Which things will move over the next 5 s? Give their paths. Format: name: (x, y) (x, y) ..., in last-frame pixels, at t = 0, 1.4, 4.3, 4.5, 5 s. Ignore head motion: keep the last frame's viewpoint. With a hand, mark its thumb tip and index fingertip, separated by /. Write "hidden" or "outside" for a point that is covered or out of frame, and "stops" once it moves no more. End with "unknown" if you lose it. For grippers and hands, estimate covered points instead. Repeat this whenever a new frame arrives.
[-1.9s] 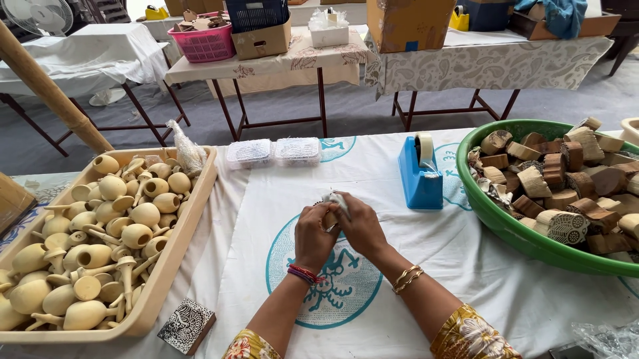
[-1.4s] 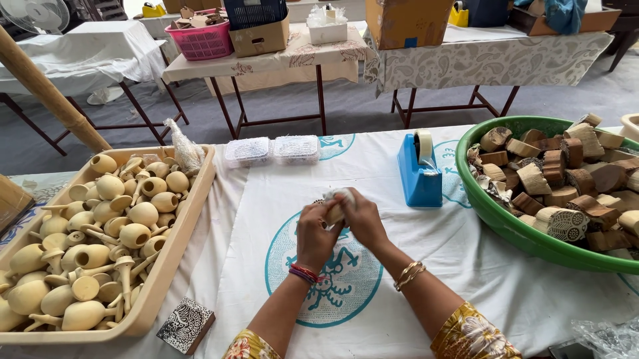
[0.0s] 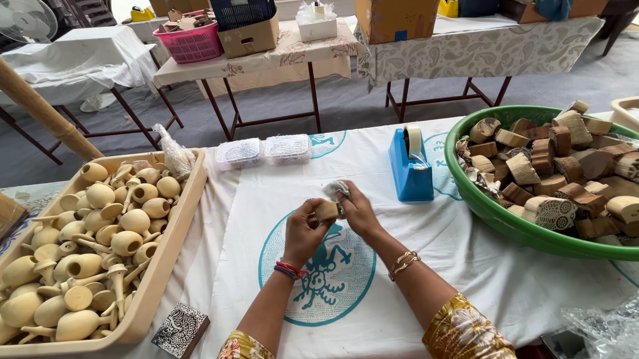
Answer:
small white cleaning cloth: (335, 188) (348, 209) (356, 198) stops
left hand: (334, 220)/(327, 202) (325, 233)/(313, 199) outside outside outside
right hand: (339, 193)/(333, 184) (342, 232)/(334, 199) (342, 204)/(348, 198) stops

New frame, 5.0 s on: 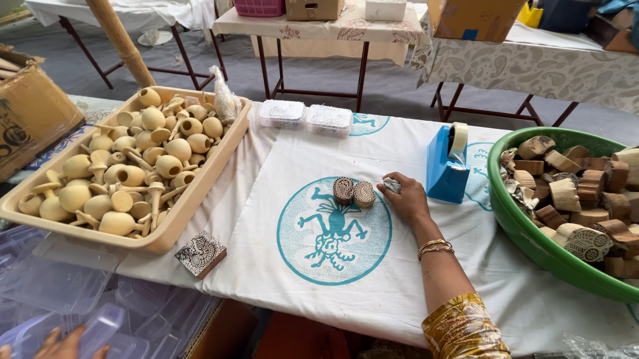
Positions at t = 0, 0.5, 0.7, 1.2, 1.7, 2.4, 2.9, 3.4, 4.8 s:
small white cleaning cloth: (391, 184) (395, 181) (390, 166) (359, 172) (379, 160) (381, 160) (338, 190) (378, 168) (379, 165)
clear plastic lidded box: (100, 333) (264, 192) (324, 161) (346, 161) (360, 181) (358, 176) (339, 162) (351, 173) (364, 187)
left hand: (105, 343)/(81, 318) (248, 199)/(254, 178) (309, 155)/(315, 148) (330, 158)/(344, 150) (344, 171)/(365, 172) (341, 166)/(362, 168) (317, 156)/(340, 147) (334, 165)/(353, 158) (350, 175)/(370, 182)
right hand: (377, 186)/(384, 181) (400, 165)/(402, 156) (393, 164)/(401, 150) (354, 177)/(353, 160) (375, 165)/(379, 148) (374, 165)/(378, 149) (340, 198)/(332, 185) (374, 174)/(374, 158) (376, 170)/(376, 150)

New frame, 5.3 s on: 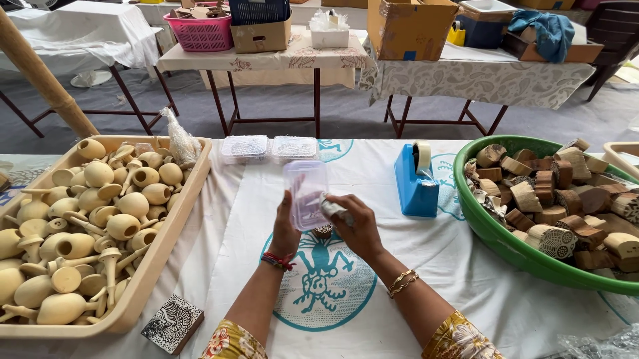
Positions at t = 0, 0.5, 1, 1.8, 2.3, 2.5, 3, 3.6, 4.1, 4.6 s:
small white cleaning cloth: (333, 210) (322, 219) (361, 191) (313, 230) (357, 197) (364, 192) (336, 211) (332, 218) (364, 196) (325, 219)
clear plastic lidded box: (308, 195) (325, 201) (336, 211) (313, 195) (339, 216) (342, 216) (309, 194) (333, 204) (338, 212) (305, 191)
left hand: (285, 193)/(303, 176) (303, 198)/(323, 186) (321, 206)/(340, 198) (289, 194)/(310, 179) (329, 207)/(347, 210) (329, 209)/(347, 208) (287, 194)/(303, 176) (313, 202)/(332, 194) (325, 208)/(344, 204) (283, 194)/(302, 176)
right hand: (329, 216)/(326, 197) (324, 224)/(317, 208) (353, 193)/(357, 176) (313, 238)/(307, 221) (347, 200)/(352, 184) (356, 193)/(361, 179) (331, 215)/(332, 203) (330, 221)/(329, 206) (355, 195)/(359, 184) (324, 225)/(322, 210)

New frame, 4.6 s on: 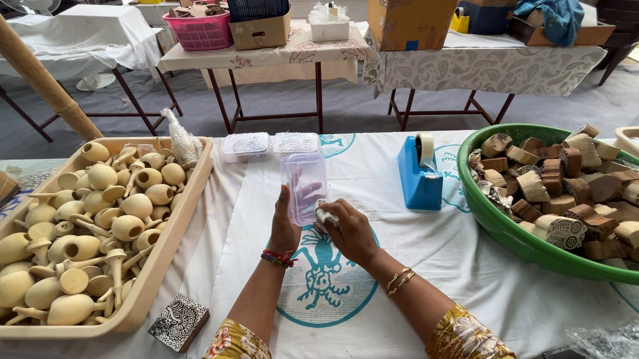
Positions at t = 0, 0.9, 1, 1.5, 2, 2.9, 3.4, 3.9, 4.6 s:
small white cleaning cloth: (326, 214) (337, 204) (325, 213) (333, 207) (359, 190) (320, 218) (362, 188) (343, 201) (316, 228)
clear plastic lidded box: (305, 187) (336, 205) (328, 199) (311, 191) (338, 212) (311, 191) (335, 207) (335, 211) (326, 197)
left hand: (282, 190)/(301, 172) (316, 199)/(337, 200) (305, 195)/(327, 188) (290, 191)/(309, 174) (322, 204)/(341, 200) (282, 187)/(309, 176) (314, 199)/(338, 192) (315, 199)/(337, 202) (300, 194)/(326, 187)
right hand: (324, 220)/(322, 205) (334, 209)/(331, 196) (323, 219)/(320, 205) (334, 212)/(330, 199) (356, 191)/(356, 178) (320, 227)/(315, 214) (357, 190)/(357, 177) (336, 207)/(335, 193) (312, 235)/(307, 223)

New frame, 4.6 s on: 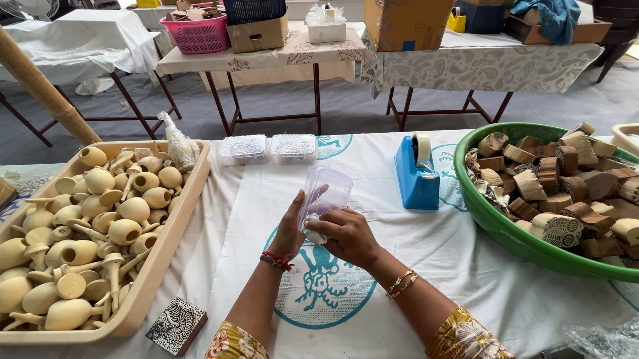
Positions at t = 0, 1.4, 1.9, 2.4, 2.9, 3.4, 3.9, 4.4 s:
small white cleaning cloth: (315, 229) (323, 219) (316, 230) (316, 230) (325, 225) (345, 210) (374, 188) (371, 189)
clear plastic lidded box: (324, 198) (303, 189) (316, 192) (315, 194) (304, 190) (329, 199) (346, 215) (345, 216)
left hand: (298, 195)/(325, 189) (273, 191)/(298, 172) (289, 193)/(312, 178) (288, 193)/(312, 179) (278, 191)/(302, 174) (315, 201)/(328, 187) (339, 212)/(344, 192) (334, 208)/(350, 203)
right hand: (311, 236)/(306, 224) (322, 226)/(316, 211) (313, 235)/(309, 224) (314, 237)/(310, 225) (321, 231)/(318, 217) (334, 211)/(335, 201) (366, 183)/(363, 176) (360, 186)/(359, 177)

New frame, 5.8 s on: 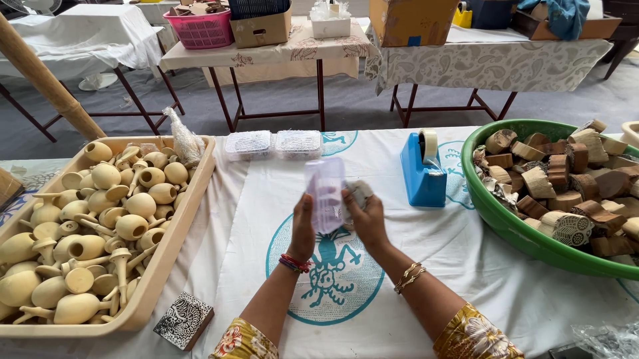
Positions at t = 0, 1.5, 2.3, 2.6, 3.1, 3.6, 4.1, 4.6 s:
small white cleaning cloth: (358, 191) (358, 191) (363, 188) (363, 187) (364, 182) (349, 187) (332, 201) (331, 207)
left hand: (307, 199)/(325, 184) (294, 188)/(296, 176) (302, 190)/(306, 177) (306, 192)/(311, 182) (309, 197)/(306, 189) (312, 193)/(326, 190) (303, 189)/(322, 189) (305, 196)/(324, 185)
right hand: (346, 192)/(342, 197) (350, 190)/(346, 192) (356, 188)/(349, 193) (356, 187)/(351, 195) (354, 186)/(349, 182) (343, 196)/(348, 170) (332, 206)/(326, 182) (328, 214)/(324, 187)

